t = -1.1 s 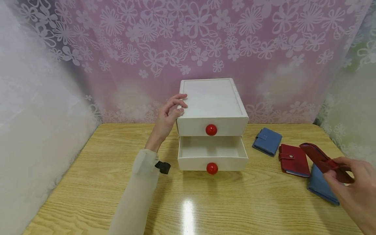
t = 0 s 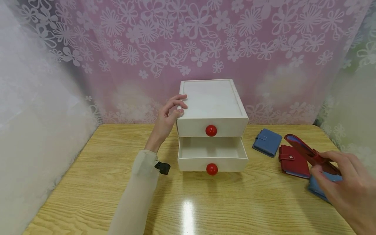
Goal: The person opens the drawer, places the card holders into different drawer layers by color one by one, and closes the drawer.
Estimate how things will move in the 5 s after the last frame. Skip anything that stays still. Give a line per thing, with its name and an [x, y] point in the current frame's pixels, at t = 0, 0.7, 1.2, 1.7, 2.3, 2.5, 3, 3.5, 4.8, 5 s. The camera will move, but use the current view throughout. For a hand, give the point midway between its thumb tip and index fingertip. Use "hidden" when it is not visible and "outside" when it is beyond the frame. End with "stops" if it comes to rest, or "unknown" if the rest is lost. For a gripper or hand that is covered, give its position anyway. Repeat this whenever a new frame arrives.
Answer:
red card holder: [311, 154] [307, 152] [303, 151] [297, 150] [291, 149] [289, 149] [285, 149] [283, 148] [271, 149] [268, 149]
right hand: [323, 160] [319, 158] [317, 158] [310, 157] [304, 158] [302, 158] [300, 158] [298, 159] [285, 160] [283, 159]

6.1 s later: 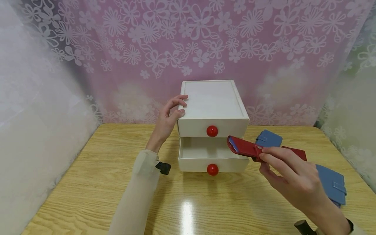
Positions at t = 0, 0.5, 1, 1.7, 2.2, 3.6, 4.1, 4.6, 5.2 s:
red card holder: [251, 149] [243, 150] [235, 150] [226, 150] [222, 148] [215, 148] [215, 152] stops
right hand: [266, 163] [257, 163] [248, 162] [238, 161] [232, 159] [225, 149] [226, 149] [235, 150] [250, 150]

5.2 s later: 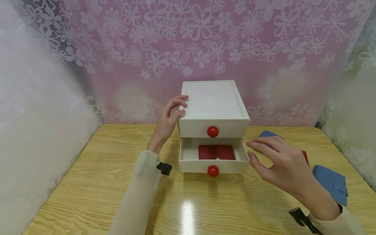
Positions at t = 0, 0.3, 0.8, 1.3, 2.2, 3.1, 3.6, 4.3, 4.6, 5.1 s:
red card holder: [304, 157] [304, 157] [304, 157] [304, 157] [304, 157] [304, 157] [304, 157] [304, 157] [292, 161] [293, 160]
right hand: [251, 150] [258, 151] [267, 150] [273, 152] [280, 153] [283, 158] [283, 162] [284, 168] stops

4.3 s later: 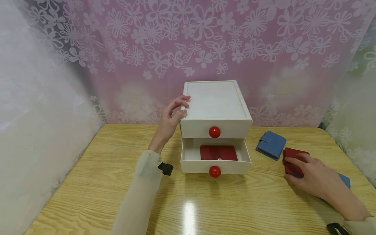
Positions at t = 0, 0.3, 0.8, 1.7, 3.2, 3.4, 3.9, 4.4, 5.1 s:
red card holder: [295, 162] [295, 162] [296, 161] [294, 150] [291, 149] [290, 146] [287, 143] [283, 143] [279, 147]
right hand: [287, 169] [287, 170] [287, 170] [293, 159] [301, 154] [301, 154] [303, 154] [302, 156] [301, 161]

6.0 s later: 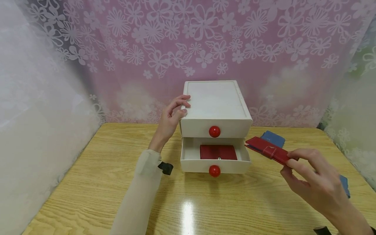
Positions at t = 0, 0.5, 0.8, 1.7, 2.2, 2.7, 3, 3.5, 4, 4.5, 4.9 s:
red card holder: [268, 151] [263, 152] [258, 153] [243, 154] [236, 151] [231, 148] [228, 147] [224, 145] stops
right hand: [289, 166] [282, 167] [277, 168] [263, 168] [253, 164] [244, 159] [237, 153] [232, 149] [228, 150] [226, 159] [226, 171]

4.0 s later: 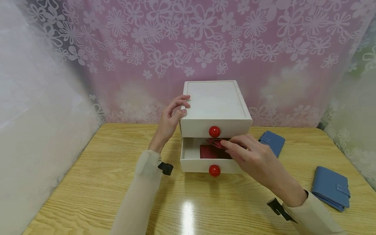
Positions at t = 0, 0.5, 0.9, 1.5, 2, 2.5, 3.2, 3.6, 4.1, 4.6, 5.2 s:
white drawer with red knob: [215, 162] [215, 162] [215, 162] [215, 162] [214, 161] [215, 160] [214, 157] [214, 153] [213, 151] [213, 148] [213, 146]
right hand: [229, 150] [226, 158] [227, 171] [225, 176] [223, 173] [224, 171] [223, 167] [222, 164] [220, 161] [218, 160] [216, 156]

